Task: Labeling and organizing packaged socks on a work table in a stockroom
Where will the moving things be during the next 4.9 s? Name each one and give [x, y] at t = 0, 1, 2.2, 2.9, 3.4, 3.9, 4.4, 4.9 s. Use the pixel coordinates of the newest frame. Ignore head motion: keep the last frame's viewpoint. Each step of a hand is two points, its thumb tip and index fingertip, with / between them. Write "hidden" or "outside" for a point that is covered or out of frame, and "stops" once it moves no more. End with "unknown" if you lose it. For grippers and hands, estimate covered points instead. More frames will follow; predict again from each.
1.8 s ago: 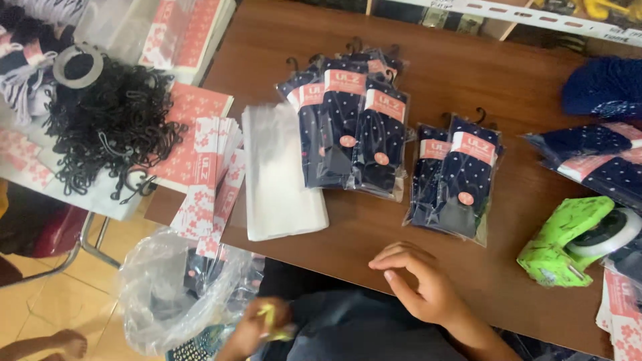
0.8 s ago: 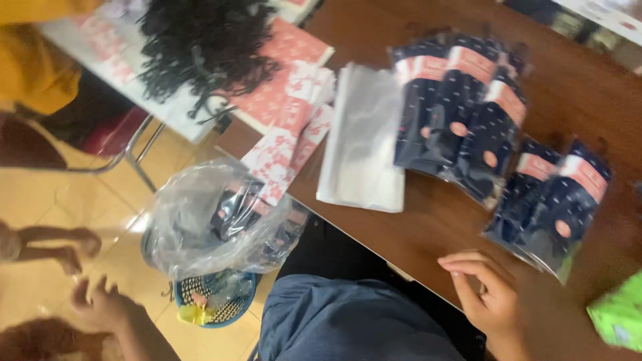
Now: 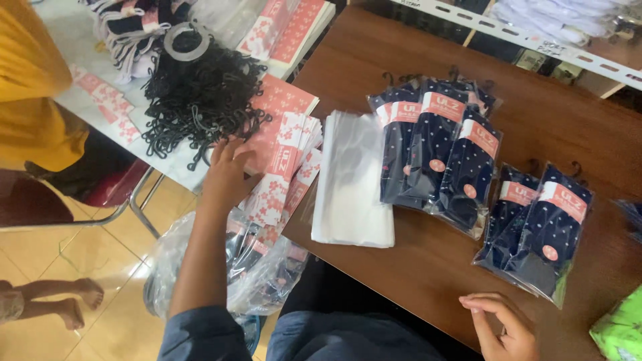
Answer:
pink ULZ sticker sheet: [276, 115] [274, 121] [419, 250] [547, 327] outside outside outside outside
left hand: [259, 175]/[252, 151] [252, 164]/[244, 167] [438, 334]/[428, 320] [481, 292]/[496, 251] [515, 320]/[539, 308] [564, 313]/[569, 310] [533, 280]/[524, 285] [510, 286]/[522, 291]
right hand: [474, 300]/[463, 303] [452, 296]/[440, 297] [501, 291]/[478, 234] [533, 322]/[553, 280] outside outside [585, 330]/[600, 331] [500, 354]/[552, 289]

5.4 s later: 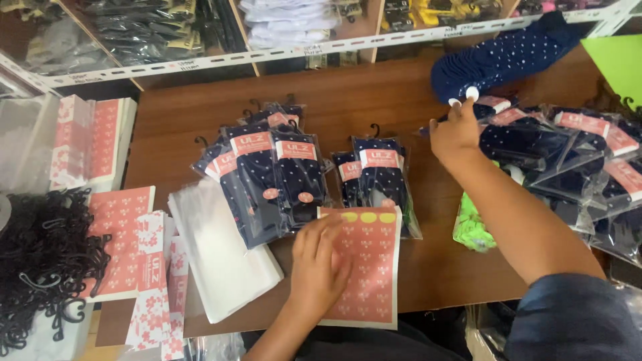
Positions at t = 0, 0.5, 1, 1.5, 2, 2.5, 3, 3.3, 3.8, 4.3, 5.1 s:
pink ULZ sticker sheet: [361, 267] [388, 284] stops
packaged navy dotted socks: [473, 112] [342, 197] [367, 188] [352, 184] hidden hidden hidden hidden hidden hidden hidden
packaged navy dotted socks: [517, 142] [517, 142] [517, 142] [492, 128] [356, 174] [362, 176] [354, 179] [346, 172] [346, 172] hidden hidden
packaged navy dotted socks: hidden [500, 120] [500, 120] [500, 120] [500, 120] [500, 120] [544, 116] [413, 188] [423, 183] [357, 179] [326, 175]
packaged navy dotted socks: [572, 152] [572, 152] [572, 152] [572, 152] [572, 152] [572, 152] [572, 152] [572, 152] [572, 152] [578, 164] [391, 182]
left hand: [344, 251]/[341, 222] [336, 205]/[331, 187] [345, 191]/[331, 159] [369, 196]/[349, 158] [345, 180]/[307, 143] [353, 171]/[314, 140] [371, 189]/[353, 153] [378, 176]/[400, 173] [396, 204]/[389, 179] [327, 176]/[281, 143] [364, 197]/[352, 159]
right hand: [447, 142]/[434, 120] [375, 284]/[364, 241] [370, 226]/[373, 183] [463, 132]/[436, 89] [383, 216]/[369, 162] [402, 204]/[396, 149] [573, 136]/[582, 104] [418, 258]/[409, 234] [437, 220]/[428, 167] [556, 199]/[548, 140] [411, 218]/[397, 183]

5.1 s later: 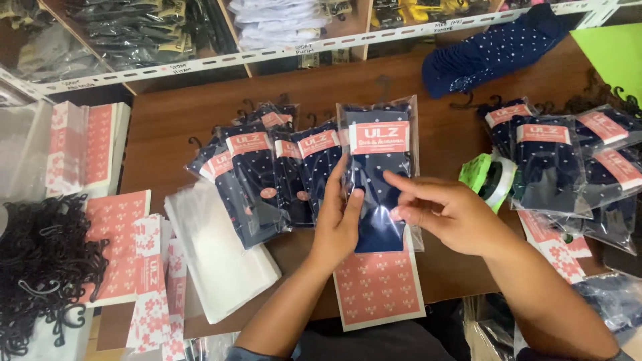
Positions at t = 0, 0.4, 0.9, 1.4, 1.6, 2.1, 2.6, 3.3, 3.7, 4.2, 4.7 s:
pink ULZ sticker sheet: [378, 279] [378, 279] [370, 272] [444, 242] [436, 242] [492, 234] [400, 261] [385, 270] [382, 269] [401, 280] [334, 288]
packaged navy dotted socks: [381, 175] [377, 174] [354, 161] [342, 178] [354, 172] stops
left hand: [356, 191]/[343, 154] [360, 203]/[344, 168] [383, 222]/[385, 189] [374, 236]/[350, 173] [383, 230]/[354, 173] [365, 239]/[360, 206] [370, 251]/[367, 209] [363, 235]/[356, 243] [383, 244]/[378, 245] [367, 253]/[378, 229] [299, 267]/[290, 233]
right hand: [402, 210]/[387, 176] [393, 220]/[387, 183] [388, 247]/[405, 211] [476, 252]/[493, 238] [491, 251]/[508, 239] [533, 258]/[558, 258] [449, 247]/[457, 202] [450, 249]/[437, 242] [408, 245]/[420, 236] [371, 299]/[394, 267] [553, 197]/[552, 168]

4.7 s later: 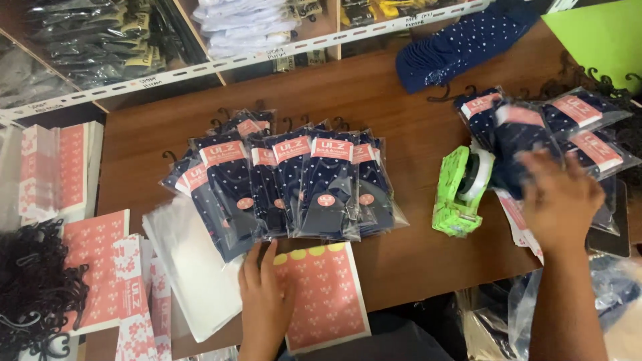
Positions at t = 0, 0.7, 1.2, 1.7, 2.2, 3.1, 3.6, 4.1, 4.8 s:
packaged navy dotted socks: [524, 145] [355, 186] [344, 180] [332, 181] [297, 182] [294, 188] [294, 188] hidden hidden
packaged navy dotted socks: [481, 118] [481, 118] [481, 118] [481, 118] [484, 124] [399, 195] [385, 187] [294, 178] [280, 186]
packaged navy dotted socks: [570, 113] [570, 113] [570, 113] [570, 113] [570, 113] [570, 113] [570, 113] [555, 118] [388, 179]
left hand: [286, 277]/[273, 243] [341, 211]/[330, 178] [333, 201]/[311, 167] [325, 213]/[314, 169] [294, 204]/[265, 164] [362, 187]/[382, 178] [352, 214]/[339, 176] [284, 192]/[232, 160] [337, 195]/[363, 174]
right hand: [535, 184]/[531, 155] [376, 232]/[416, 174] [415, 188]/[434, 151] [360, 189]/[366, 149] [503, 155]/[493, 90] [403, 254]/[406, 237] [404, 230]/[421, 170] [497, 156]/[508, 91] [406, 256]/[384, 231]

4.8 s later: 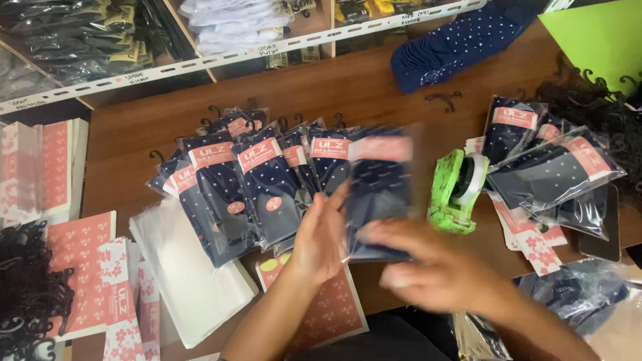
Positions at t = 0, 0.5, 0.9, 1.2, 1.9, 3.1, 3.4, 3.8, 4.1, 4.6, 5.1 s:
pink ULZ sticker sheet: [319, 304] [319, 304] [319, 304] [319, 304] [319, 304] [319, 304] [310, 306] [345, 335] [351, 283] [352, 299] [356, 297]
packaged navy dotted socks: [381, 193] [379, 204] [374, 207] [281, 205] [233, 218] stops
packaged navy dotted socks: [555, 172] [555, 172] [555, 172] [567, 177] [346, 219] [280, 185] [281, 193] stops
left hand: [329, 201]/[356, 178] [357, 229]/[342, 187] [353, 231]/[336, 194] [280, 208]/[245, 173] [339, 224]/[337, 202] [274, 206]/[236, 179] [223, 244]/[184, 218] [303, 308]/[268, 255] [312, 291]/[316, 281] [325, 267]/[318, 268] [333, 264]/[327, 263]
right hand: [399, 264]/[377, 238] [395, 247]/[402, 192] [389, 246]/[397, 216] [500, 206]/[521, 154] [380, 273]/[370, 266] [387, 236]/[394, 240] [339, 286]/[345, 271] [393, 281]/[386, 239] [397, 286]/[390, 271] [399, 267]/[397, 263] [383, 275]/[380, 268]

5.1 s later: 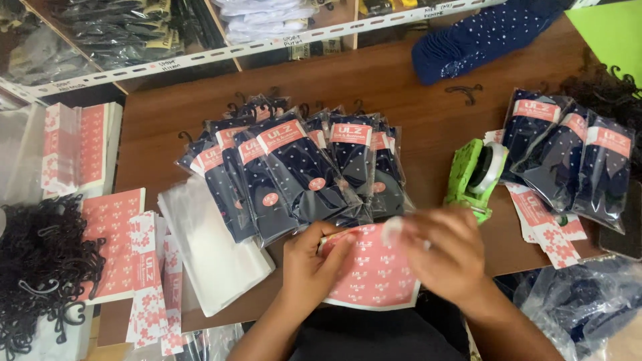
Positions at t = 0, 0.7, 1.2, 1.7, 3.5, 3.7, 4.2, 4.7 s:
pink ULZ sticker sheet: [371, 266] [361, 285] [117, 235] [121, 231] stops
packaged navy dotted socks: [557, 157] [557, 157] [557, 157] [614, 131] [278, 170] stops
packaged navy dotted socks: [528, 130] [528, 130] [528, 130] [528, 130] [474, 116] [360, 170] [395, 179] [368, 177]
left hand: [349, 238]/[343, 238] [310, 262]/[318, 240] [116, 269]/[60, 280] [276, 247]/[267, 227] [338, 199]/[335, 159] [355, 192]/[350, 165] [379, 203]/[368, 169] [381, 222]/[387, 182]
right hand: [398, 248]/[395, 241] [387, 295]/[367, 248] [534, 213]/[565, 161] [628, 160]/outside [559, 192]/[523, 145] [385, 281]/[384, 225] [407, 228]/[419, 204] [582, 228]/[594, 167]

